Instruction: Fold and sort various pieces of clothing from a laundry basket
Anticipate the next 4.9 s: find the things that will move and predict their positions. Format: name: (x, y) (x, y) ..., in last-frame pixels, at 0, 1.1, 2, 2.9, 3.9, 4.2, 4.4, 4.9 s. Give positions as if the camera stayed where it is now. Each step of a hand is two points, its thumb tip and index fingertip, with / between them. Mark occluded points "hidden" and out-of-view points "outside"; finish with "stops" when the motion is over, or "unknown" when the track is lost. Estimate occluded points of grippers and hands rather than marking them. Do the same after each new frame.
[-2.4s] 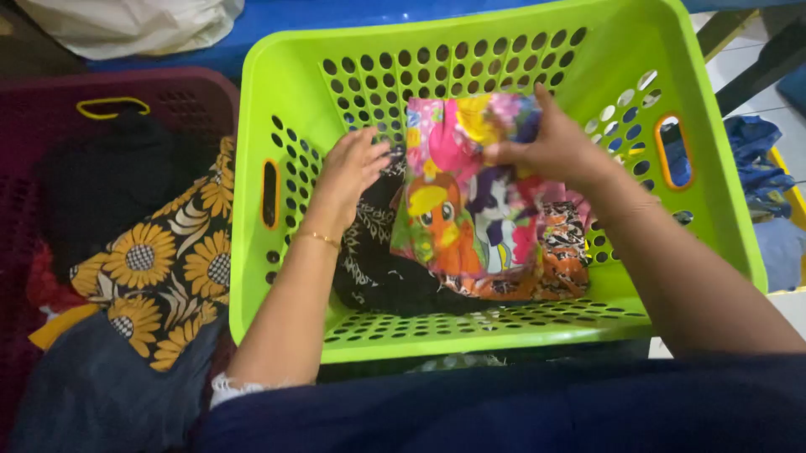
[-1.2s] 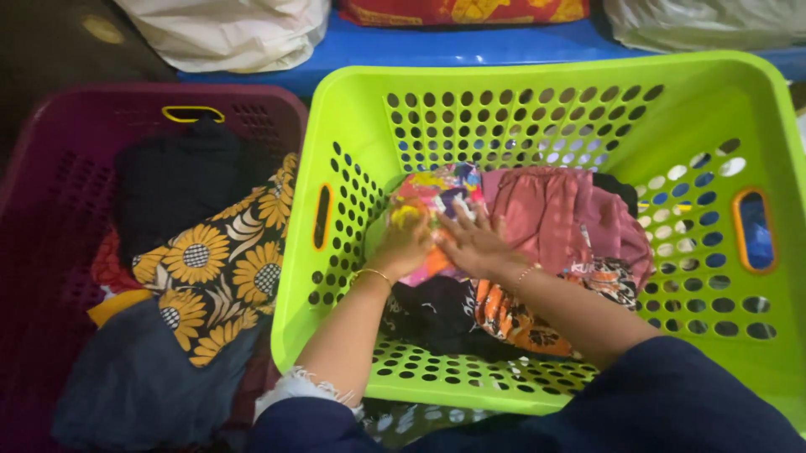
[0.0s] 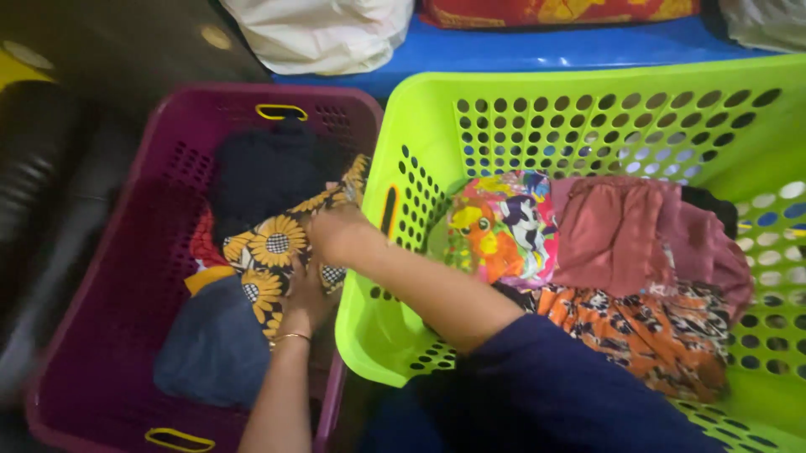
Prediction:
black and yellow sunflower print garment: (287, 255) (385, 191) (690, 222) (674, 220) (629, 180) (679, 138) (667, 190) (654, 206)
left hand: (344, 290)/(319, 250) (364, 218)/(352, 168) (621, 145)/(618, 146) (617, 132)/(615, 141) (589, 124)/(643, 102) (559, 126)/(639, 110) (728, 204)/(719, 197) (613, 137)/(638, 140)
right hand: (309, 265)/(324, 244) (417, 178)/(403, 135) (788, 143)/(775, 141) (684, 189)/(687, 162) (646, 229)/(682, 155) outside (738, 174)/(733, 120) (668, 208)/(675, 154)

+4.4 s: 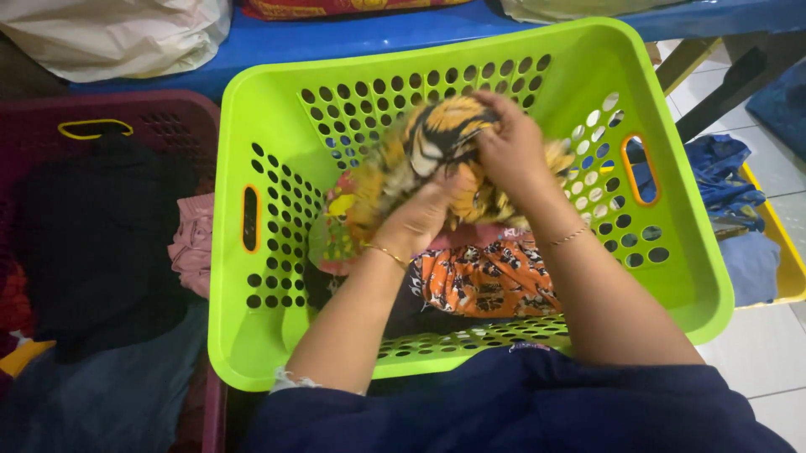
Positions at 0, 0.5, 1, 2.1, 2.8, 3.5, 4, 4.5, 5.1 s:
black and yellow sunflower print garment: (438, 161) (431, 177) (456, 173) (459, 193) (413, 203) (450, 189) (454, 188) (457, 197) (430, 197)
left hand: (476, 165)/(478, 161) (384, 120)/(410, 121) (438, 147)/(419, 150) (450, 194)/(437, 185) (371, 113)/(390, 117) (401, 145)/(402, 137) (410, 145)/(403, 148) (444, 166)/(432, 147) (366, 123)/(375, 133)
right hand: (485, 140)/(470, 97) (440, 176)/(442, 130) (485, 109)/(484, 113) (453, 138)/(458, 140) (452, 164)/(454, 172) (519, 102)/(500, 116) (524, 100)/(520, 97) (505, 107)/(502, 106) (474, 162)/(476, 126)

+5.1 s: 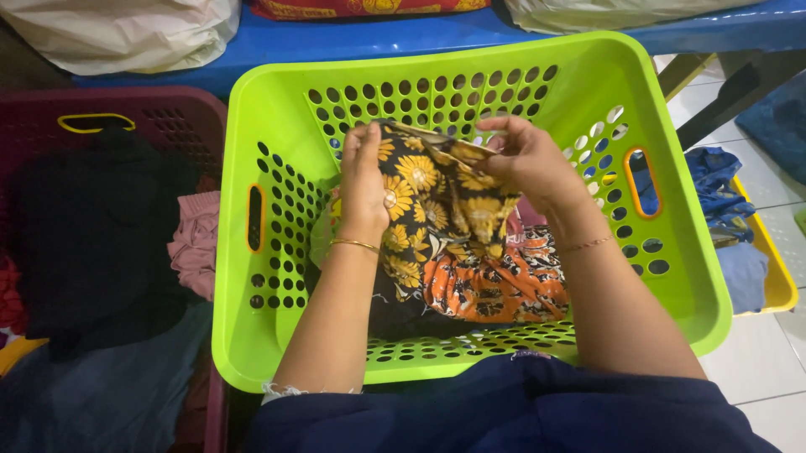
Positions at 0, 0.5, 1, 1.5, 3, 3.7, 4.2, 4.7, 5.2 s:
black and yellow sunflower print garment: (435, 199) (441, 196) (439, 195) (458, 184) (450, 189) (440, 207) (446, 197) (438, 191) (417, 182)
left hand: (372, 123)/(381, 133) (376, 131)/(392, 138) (401, 128)/(376, 135) (409, 174)/(421, 144) (368, 147)/(364, 140) (415, 154)/(415, 148) (461, 162)/(413, 100) (445, 130)/(434, 123) (396, 109)/(391, 119)
right hand: (479, 165)/(482, 129) (479, 143)/(464, 128) (483, 162)/(480, 152) (531, 109)/(530, 108) (537, 104)/(541, 114) (468, 164)/(450, 150) (473, 160)/(486, 153) (460, 147)/(478, 106) (446, 183)/(447, 184)

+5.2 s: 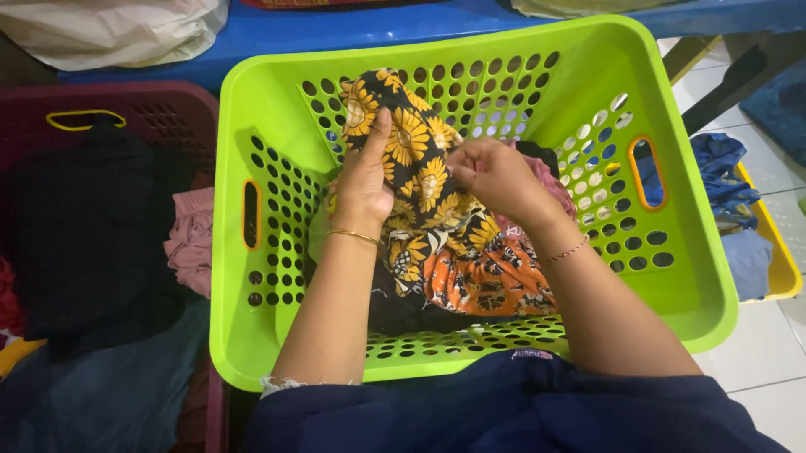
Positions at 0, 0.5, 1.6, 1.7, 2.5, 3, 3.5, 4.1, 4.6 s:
black and yellow sunflower print garment: (418, 174) (430, 169) (422, 177) (425, 178) (467, 188) (432, 166) (490, 136) (446, 210) (455, 203)
left hand: (395, 98)/(391, 108) (385, 109)/(395, 123) (403, 96)/(404, 118) (409, 114)/(400, 118) (455, 174)/(444, 141) (396, 118)/(419, 118) (506, 219)/(490, 193) (443, 135)/(456, 142) (471, 137)/(459, 119)
right hand: (448, 174)/(449, 175) (495, 121)/(491, 103) (434, 178)/(438, 167) (444, 176)/(448, 177) (491, 120)/(508, 105) (429, 186)/(448, 104) (559, 68)/(516, 73) (450, 182)/(458, 164) (457, 158)/(446, 142)

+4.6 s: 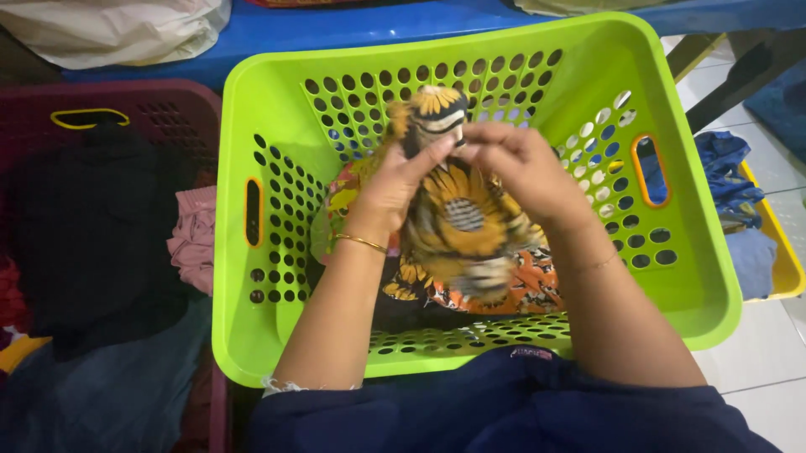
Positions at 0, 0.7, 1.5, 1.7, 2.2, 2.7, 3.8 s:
black and yellow sunflower print garment: (453, 201) (435, 194) (442, 188) (444, 176) (441, 192) (459, 183) (440, 196)
left hand: (469, 134)/(458, 117) (432, 176)/(441, 160) (403, 146)/(430, 126) (393, 130)/(399, 136) (385, 133)/(380, 98) (457, 216)/(390, 102) (434, 162)/(436, 145)
right hand: (455, 156)/(444, 140) (451, 146)/(457, 130) (469, 149)/(476, 120) (489, 123)/(512, 100) (493, 159)/(490, 130) (484, 124)/(486, 127) (479, 134)/(494, 88)

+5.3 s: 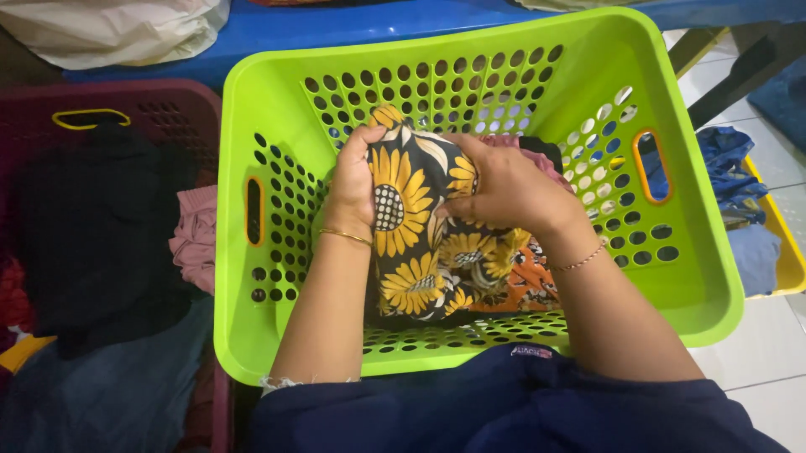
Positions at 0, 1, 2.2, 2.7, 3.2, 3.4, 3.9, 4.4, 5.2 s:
black and yellow sunflower print garment: (428, 220) (467, 172) (430, 156) (456, 162) (458, 150) (425, 149) (464, 148) (471, 160) (463, 170)
left hand: (378, 127)/(401, 121) (389, 131)/(422, 145) (408, 132)/(424, 136) (404, 136)/(414, 141) (413, 136)/(408, 116) (472, 199)/(499, 187) (404, 118)/(434, 121) (491, 200)/(478, 145) (445, 138)/(453, 141)
right hand: (452, 214)/(445, 142) (511, 94)/(473, 104) (457, 133)/(458, 131) (513, 105)/(512, 106) (532, 92)/(528, 94) (465, 136)/(469, 109) (517, 120)/(518, 79) (483, 119)/(485, 137) (499, 97)/(478, 94)

